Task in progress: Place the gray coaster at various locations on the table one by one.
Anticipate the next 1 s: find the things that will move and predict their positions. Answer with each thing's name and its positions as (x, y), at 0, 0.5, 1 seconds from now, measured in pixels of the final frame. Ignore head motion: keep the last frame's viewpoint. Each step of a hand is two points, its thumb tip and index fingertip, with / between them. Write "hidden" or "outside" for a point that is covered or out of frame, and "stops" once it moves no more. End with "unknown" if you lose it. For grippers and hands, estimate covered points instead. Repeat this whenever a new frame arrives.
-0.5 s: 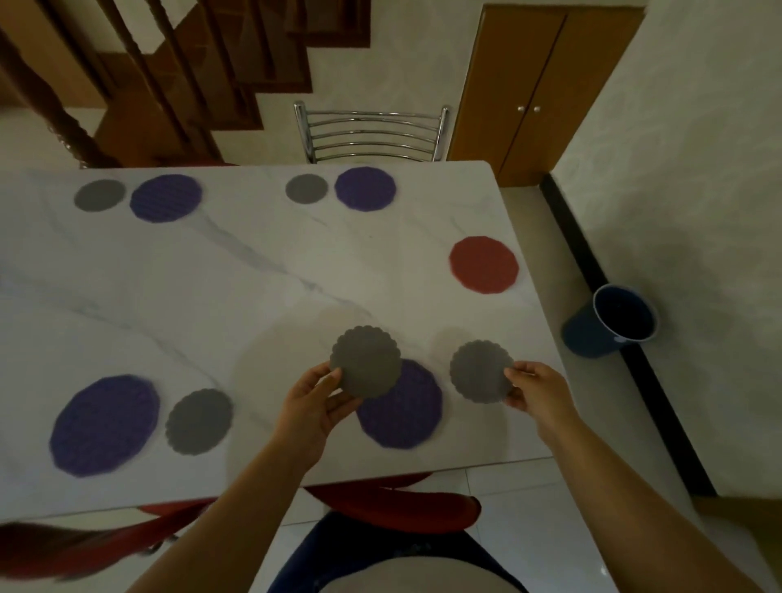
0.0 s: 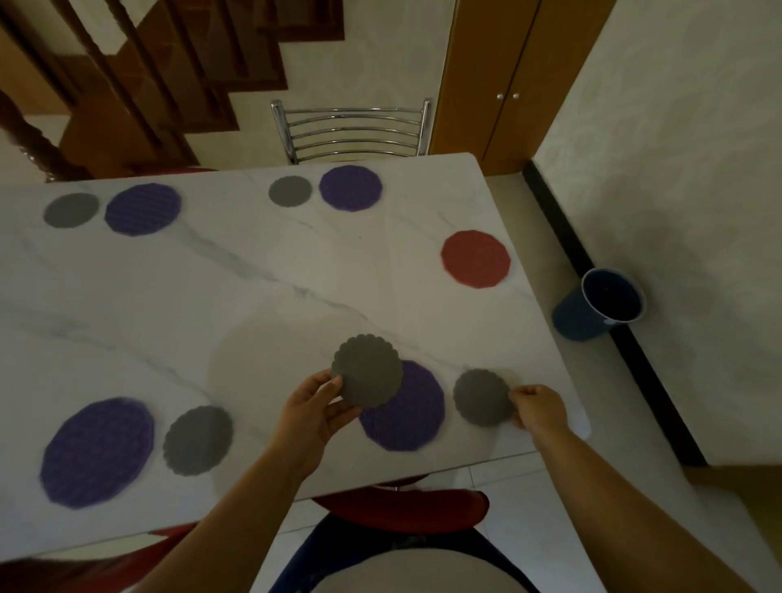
gray scalloped coaster: (367, 370) (385, 365) (426, 293)
left hand: (339, 379)/(346, 376) (356, 369)/(364, 366) (382, 306)/(386, 298)
right hand: (513, 397)/(507, 402) (418, 353)/(415, 353) (455, 291)/(456, 286)

